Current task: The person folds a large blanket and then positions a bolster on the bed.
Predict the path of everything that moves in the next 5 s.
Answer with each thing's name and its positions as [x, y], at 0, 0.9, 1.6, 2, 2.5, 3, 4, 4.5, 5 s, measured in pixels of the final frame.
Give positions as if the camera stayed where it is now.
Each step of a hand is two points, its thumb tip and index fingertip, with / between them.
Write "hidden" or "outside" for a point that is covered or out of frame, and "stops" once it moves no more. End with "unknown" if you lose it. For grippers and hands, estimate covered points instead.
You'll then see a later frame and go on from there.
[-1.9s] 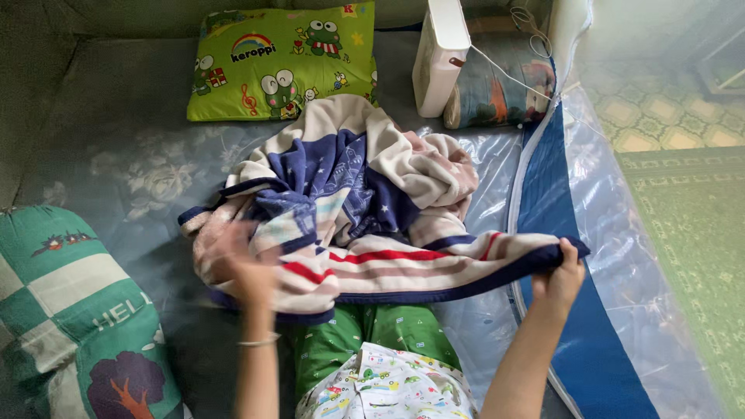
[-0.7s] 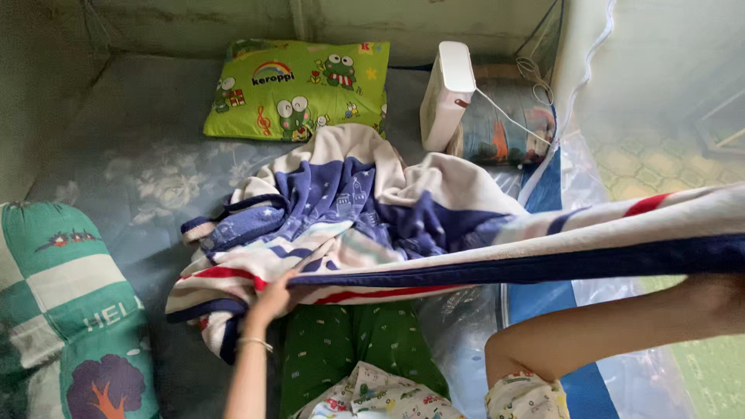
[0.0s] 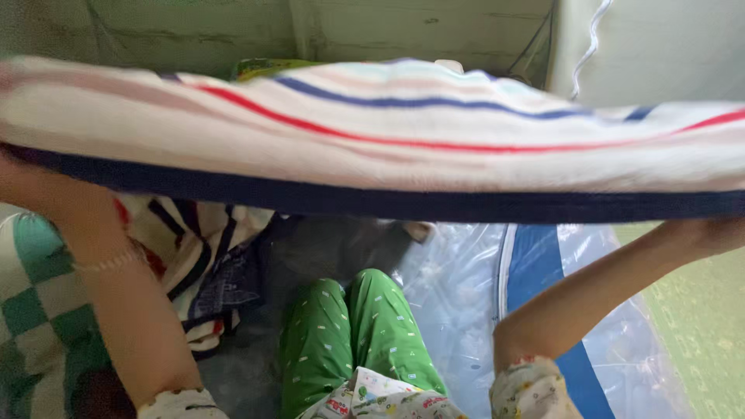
navy and white striped blanket: [372, 151] [331, 247] [308, 231] [317, 228] [316, 219] [332, 229] [330, 249] [334, 239] [344, 245]
left hand: [75, 109]/[58, 95] [317, 288]/[317, 266] [227, 271]/[228, 259] [304, 289]/[293, 280] [337, 270]/[323, 271] [230, 283]/[225, 274] [310, 317]/[306, 308] [281, 341]/[283, 326] [250, 322]/[249, 308]
right hand: outside [347, 313]/[356, 266] [454, 203]/[446, 187] [466, 180]/[455, 162] [462, 181]/[453, 166] [507, 211]/[503, 198] [386, 233]/[373, 219] [471, 190]/[466, 173] [482, 197]/[476, 181]

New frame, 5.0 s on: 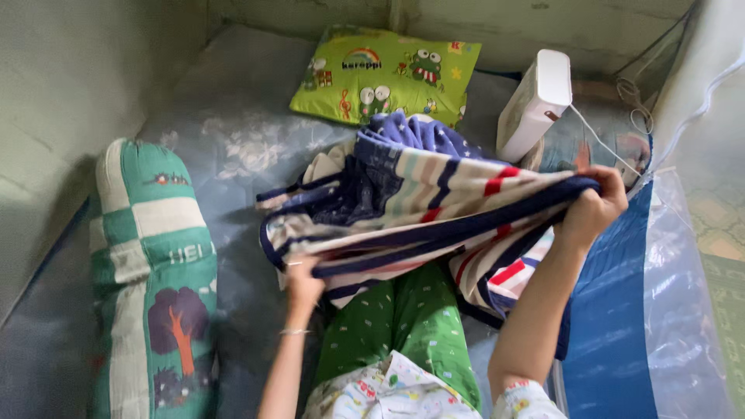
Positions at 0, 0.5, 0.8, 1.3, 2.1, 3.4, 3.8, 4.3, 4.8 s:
navy and white striped blanket: [419, 215] [388, 216] [391, 217] [375, 118] [397, 212] [397, 213] [401, 214] [401, 212] [404, 202]
left hand: [312, 272]/[313, 259] [211, 269]/[197, 248] [259, 202]/[256, 192] [182, 61]/[143, 13] [326, 259]/[337, 250] [346, 250]/[351, 236] [345, 252]/[347, 240] [360, 221]/[355, 214] [362, 180]/[356, 177]
right hand: [584, 191]/[584, 172] [599, 257]/[586, 230] [498, 206]/[491, 202] [609, 151]/[616, 140] [483, 234]/[495, 222] [402, 262]/[382, 234] [378, 264]/[373, 250] [370, 245]/[367, 235] [368, 233]/[363, 227]

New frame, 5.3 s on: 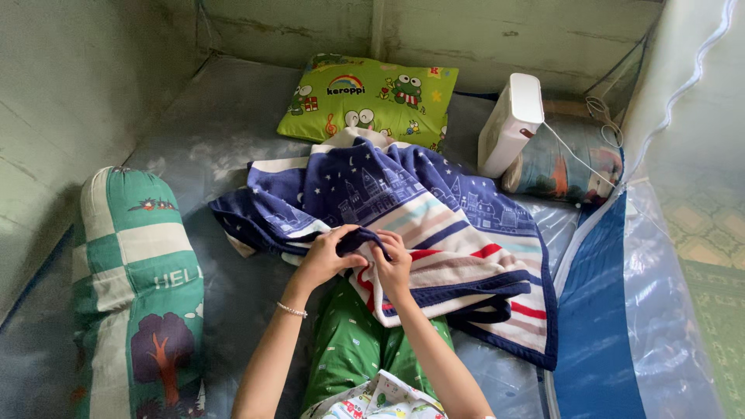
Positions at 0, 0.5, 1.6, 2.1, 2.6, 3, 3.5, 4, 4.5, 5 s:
navy and white striped blanket: [396, 230] [396, 236] [401, 237] [397, 233] [391, 235] [402, 238] [391, 236] [377, 231] stops
left hand: [363, 252]/[359, 232] [311, 224]/[314, 212] [424, 236]/[436, 224] [463, 324]/[458, 312] [451, 312]/[457, 300] [395, 262]/[404, 248] [294, 198]/[265, 185] [366, 235]/[355, 220] [380, 242]/[379, 237] [385, 248]/[388, 240]
right hand: [372, 247]/[370, 241] [355, 266]/[367, 245] [477, 316]/[474, 307] [508, 333]/[515, 330] [535, 333]/[531, 339] [554, 299]/[551, 293] [524, 199]/[525, 192] [380, 233]/[383, 223] [393, 234]/[399, 225] [391, 258]/[404, 240]

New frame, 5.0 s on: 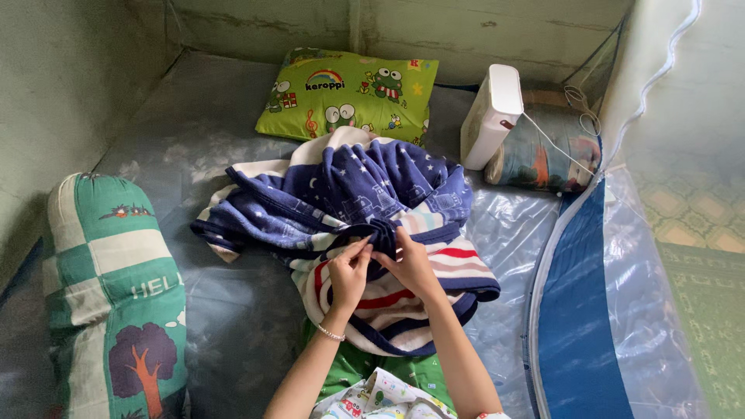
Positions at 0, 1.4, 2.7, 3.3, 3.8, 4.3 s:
navy and white striped blanket: [359, 230] [365, 220] [355, 216] [363, 210] [405, 187] [402, 214]
left hand: [369, 245]/[371, 237] [418, 322]/[417, 289] [381, 272]/[383, 264] [382, 314]/[395, 305] [246, 302]/[251, 293] [191, 303]/[192, 297]
right hand: [374, 255]/[387, 236] [430, 153]/[433, 140] [466, 116]/[471, 110] [497, 88]/[505, 87] [695, 37]/[688, 35] [675, 165]/[674, 158]

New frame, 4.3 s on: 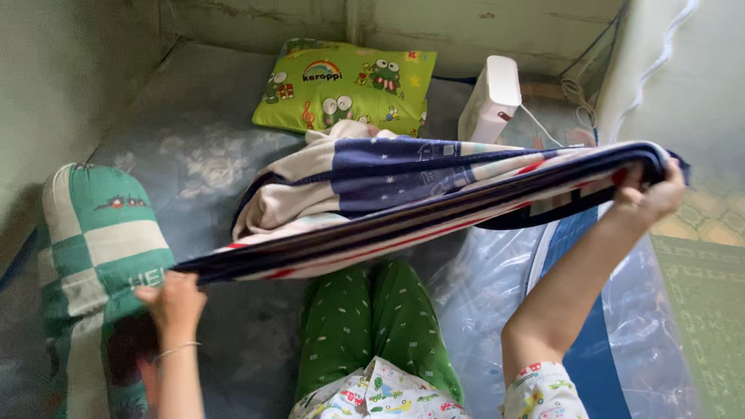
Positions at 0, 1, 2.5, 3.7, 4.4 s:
navy and white striped blanket: [402, 204] [376, 85] [395, 110] [387, 208] [385, 206]
left hand: [191, 291]/[192, 284] outside/[14, 29] [16, 39]/[21, 28] [229, 251]/[221, 227] [374, 252]/[386, 234]
right hand: [675, 158]/[674, 151] outside/[742, 67] outside [574, 235]/[577, 219] [559, 231]/[578, 214]

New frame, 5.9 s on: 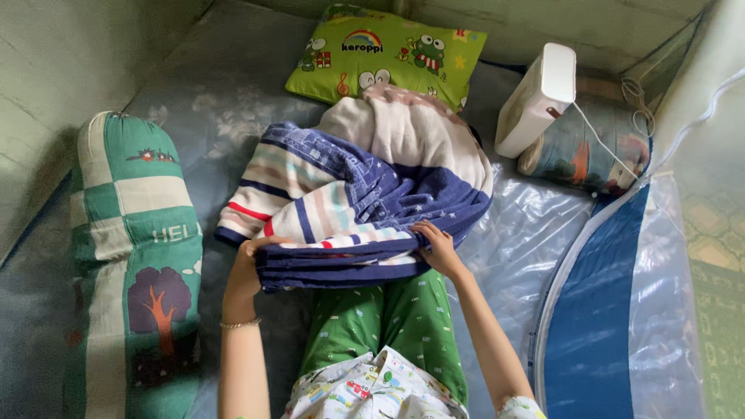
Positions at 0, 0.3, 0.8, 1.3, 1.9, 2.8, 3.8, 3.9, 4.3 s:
navy and white striped blanket: [361, 192] [361, 199] [363, 200] [365, 200] [364, 201] [363, 196] [357, 196] [359, 197] [356, 218]
left hand: [281, 256]/[290, 251] [287, 262]/[296, 255] [285, 273]/[291, 268] [284, 277]/[286, 271] [283, 284]/[296, 278] [255, 253]/[257, 243] [195, 230]/[198, 225] [194, 228]/[193, 220] [86, 201]/[102, 198]
right hand: [415, 253]/[412, 230] [433, 242]/[419, 234] [434, 258]/[418, 240] [439, 262]/[424, 230] [435, 260]/[430, 246] [428, 272]/[426, 260] [504, 203]/[500, 182] [515, 197]/[512, 177] [568, 253]/[560, 211]

